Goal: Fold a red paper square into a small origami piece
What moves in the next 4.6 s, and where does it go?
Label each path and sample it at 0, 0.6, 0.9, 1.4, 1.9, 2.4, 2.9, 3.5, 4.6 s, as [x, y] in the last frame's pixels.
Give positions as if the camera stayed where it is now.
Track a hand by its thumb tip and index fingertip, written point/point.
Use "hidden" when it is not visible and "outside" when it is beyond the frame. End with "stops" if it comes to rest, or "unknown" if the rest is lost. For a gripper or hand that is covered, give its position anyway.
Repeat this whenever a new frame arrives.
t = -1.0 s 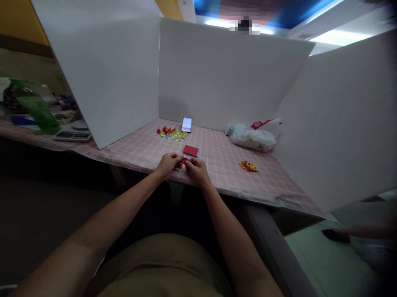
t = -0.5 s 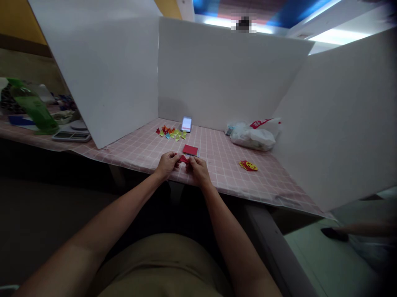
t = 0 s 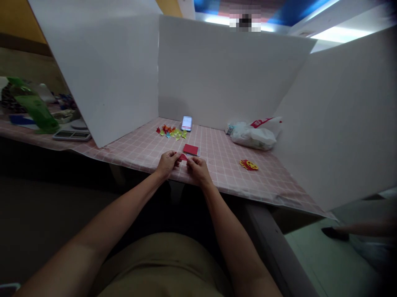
left hand: [182, 152]/[179, 157] [189, 159]/[185, 163] [188, 165]/[185, 167] [187, 163]/[185, 166] [188, 162]/[185, 165] [187, 163]/[185, 162] [187, 161]/[184, 163] stops

